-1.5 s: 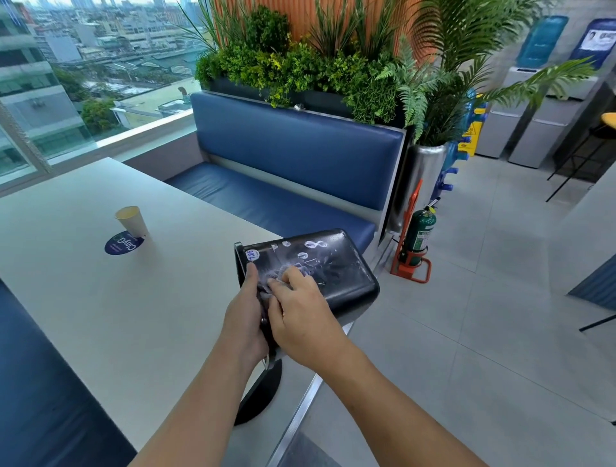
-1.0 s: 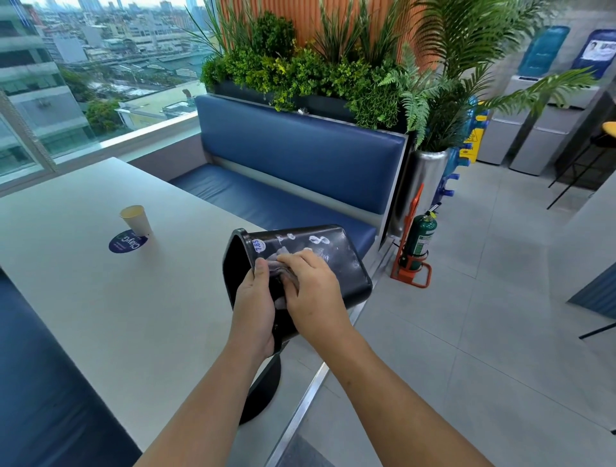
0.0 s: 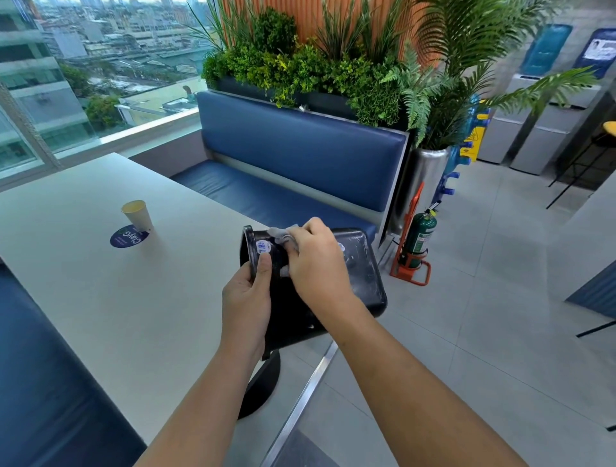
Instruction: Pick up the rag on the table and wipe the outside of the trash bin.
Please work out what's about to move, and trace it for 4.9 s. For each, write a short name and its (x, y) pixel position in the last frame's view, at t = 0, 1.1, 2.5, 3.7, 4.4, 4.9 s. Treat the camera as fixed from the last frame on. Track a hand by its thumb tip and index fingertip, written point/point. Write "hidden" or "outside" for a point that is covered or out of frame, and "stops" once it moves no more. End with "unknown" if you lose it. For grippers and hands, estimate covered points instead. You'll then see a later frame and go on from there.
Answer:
black plastic trash bin: (310, 284) (288, 264) (285, 283) (291, 269) (288, 279) (295, 273)
small light grey rag: (283, 239) (285, 284) (310, 288) (305, 297) (353, 278) (343, 278)
left hand: (263, 249)/(282, 256) (232, 243)/(246, 254) (224, 255)/(238, 266) (234, 247)/(245, 266) (235, 255)/(246, 269) (247, 250)/(257, 269)
right hand: (291, 240)/(290, 239) (292, 289)/(290, 275) (317, 292)/(314, 275) (307, 306)/(303, 289) (351, 283)/(355, 266) (344, 286)/(347, 265)

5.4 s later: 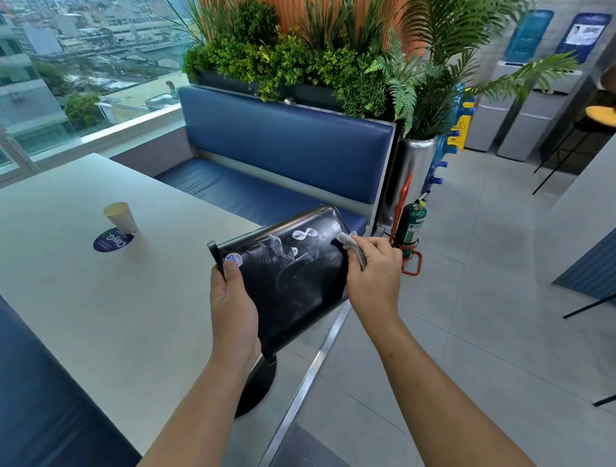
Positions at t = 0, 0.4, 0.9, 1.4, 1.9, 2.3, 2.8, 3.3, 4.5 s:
black plastic trash bin: (286, 274) (286, 276) (281, 285) (258, 286) (235, 295) (229, 287) (233, 282) (283, 264) (348, 233)
small light grey rag: (351, 246) (288, 285) (321, 247) (316, 246) (235, 256) (266, 230) (207, 290) (255, 227) (338, 259)
left hand: (229, 258)/(241, 248) (226, 251)/(247, 251) (227, 250)/(248, 251) (197, 253)/(221, 258) (179, 248)/(201, 259) (165, 241)/(190, 249) (167, 237)/(191, 248) (222, 220)/(243, 229) (288, 215)/(305, 219)
right hand: (354, 247)/(355, 234) (298, 289)/(293, 273) (326, 248)/(322, 235) (320, 246)/(320, 232) (244, 257)/(235, 246) (272, 230)/(268, 213) (220, 286)/(208, 276) (271, 231)/(258, 218) (349, 259)/(335, 247)

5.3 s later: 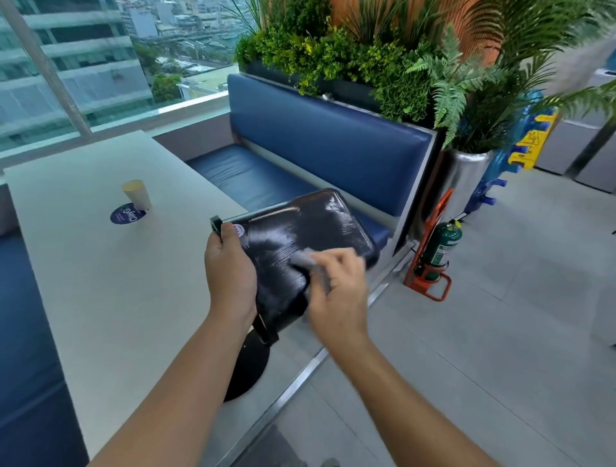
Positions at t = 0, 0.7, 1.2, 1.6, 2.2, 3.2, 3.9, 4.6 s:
black plastic trash bin: (292, 255) (260, 262) (243, 271) (239, 286) (228, 290) (255, 279) (271, 265) (254, 265)
small light grey rag: (307, 263) (268, 268) (252, 264) (205, 290) (265, 246) (285, 236) (260, 227) (237, 223)
left hand: (225, 223)/(245, 232) (189, 226)/(214, 231) (187, 228)/(213, 250) (183, 239)/(211, 257) (159, 238)/(193, 260) (195, 216)/(225, 240) (213, 193)/(240, 222) (211, 207)/(241, 225)
right hand: (314, 265)/(301, 252) (282, 272)/(272, 257) (264, 264)/(257, 247) (225, 292)/(209, 273) (271, 250)/(260, 232) (288, 235)/(287, 221) (268, 230)/(260, 212) (233, 216)/(229, 205)

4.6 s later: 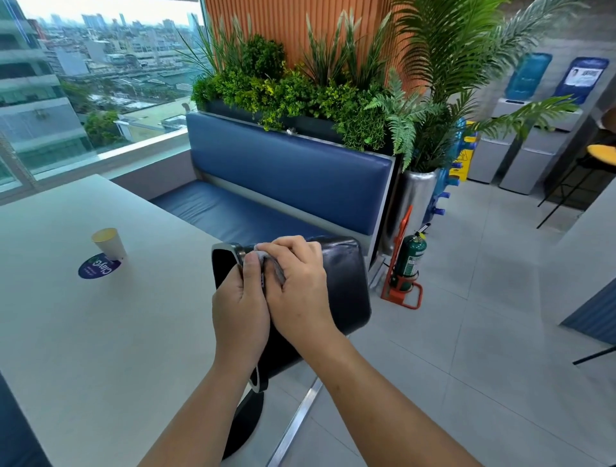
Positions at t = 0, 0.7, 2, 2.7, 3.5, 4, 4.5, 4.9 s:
black plastic trash bin: (294, 302) (285, 301) (294, 311) (303, 315) (301, 292) (296, 286) (297, 299) (303, 305)
small light grey rag: (270, 265) (323, 246) (330, 278) (265, 283) (272, 310) (295, 304) (337, 268) (305, 289)
left hand: (245, 252)/(274, 265) (220, 250)/(241, 276) (233, 251)/(259, 278) (248, 254)/(269, 279) (265, 265)/(283, 284) (230, 275)/(275, 276) (236, 273)/(271, 279) (239, 277)/(276, 287)
right hand: (268, 258)/(261, 247) (329, 242)/(318, 234) (337, 278)/(327, 268) (278, 289)/(264, 274) (278, 314)/(270, 295) (308, 305)/(297, 296) (354, 270)/(343, 262) (295, 329)/(306, 288)

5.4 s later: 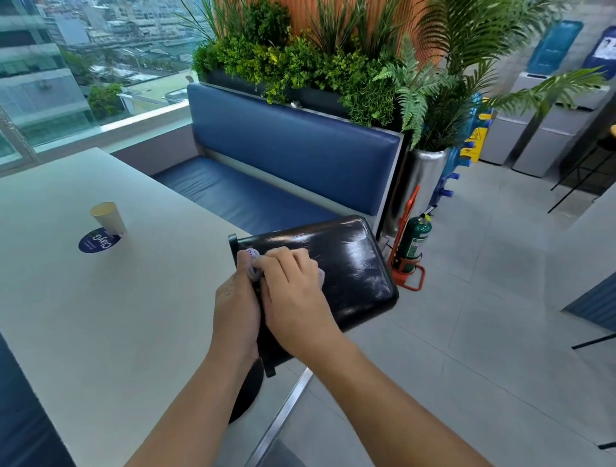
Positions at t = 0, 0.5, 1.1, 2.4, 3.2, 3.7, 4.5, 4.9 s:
black plastic trash bin: (311, 285) (287, 278) (297, 281) (297, 293) (283, 273) (300, 274) (291, 284) (280, 276)
small light grey rag: (258, 272) (326, 242) (296, 274) (322, 257) (274, 306) (275, 287) (285, 256) (356, 264)
left hand: (244, 247)/(273, 262) (230, 246)/(256, 254) (236, 249)/(259, 260) (240, 244)/(265, 258) (211, 239)/(238, 255) (234, 234)/(267, 249) (232, 241)/(263, 267) (219, 236)/(250, 243)
right hand: (269, 278)/(256, 269) (341, 238)/(330, 232) (306, 274)/(297, 280) (326, 270)/(329, 236) (294, 321)/(283, 289) (278, 295)/(266, 263) (310, 272)/(292, 233) (368, 252)/(356, 245)

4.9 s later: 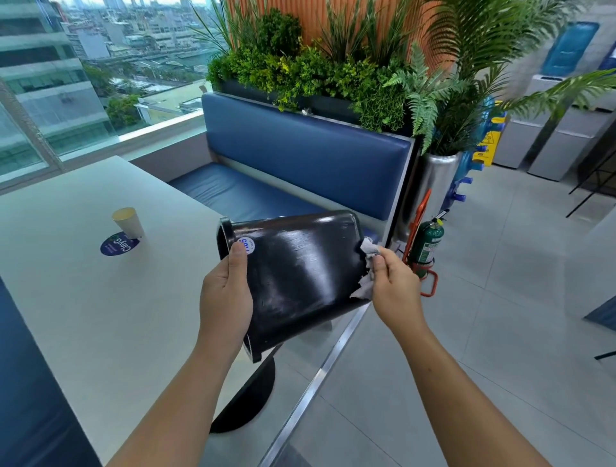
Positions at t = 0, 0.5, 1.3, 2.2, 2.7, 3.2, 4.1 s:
black plastic trash bin: (294, 277) (291, 298) (295, 292) (310, 287) (309, 278) (304, 271) (304, 266)
small light grey rag: (368, 267) (350, 296) (356, 291) (371, 284) (376, 286) (375, 269) (340, 235)
left hand: (237, 238)/(265, 245) (243, 253)/(263, 256) (242, 231)/(265, 246) (254, 230)/(272, 248) (255, 235)/(275, 254) (246, 253)/(267, 269) (249, 255)/(264, 279)
right hand: (379, 255)/(367, 248) (365, 283)/(353, 293) (373, 276)/(358, 282) (381, 268)/(372, 263) (385, 273)/(374, 269) (384, 271)/(380, 268) (350, 248)/(339, 242)

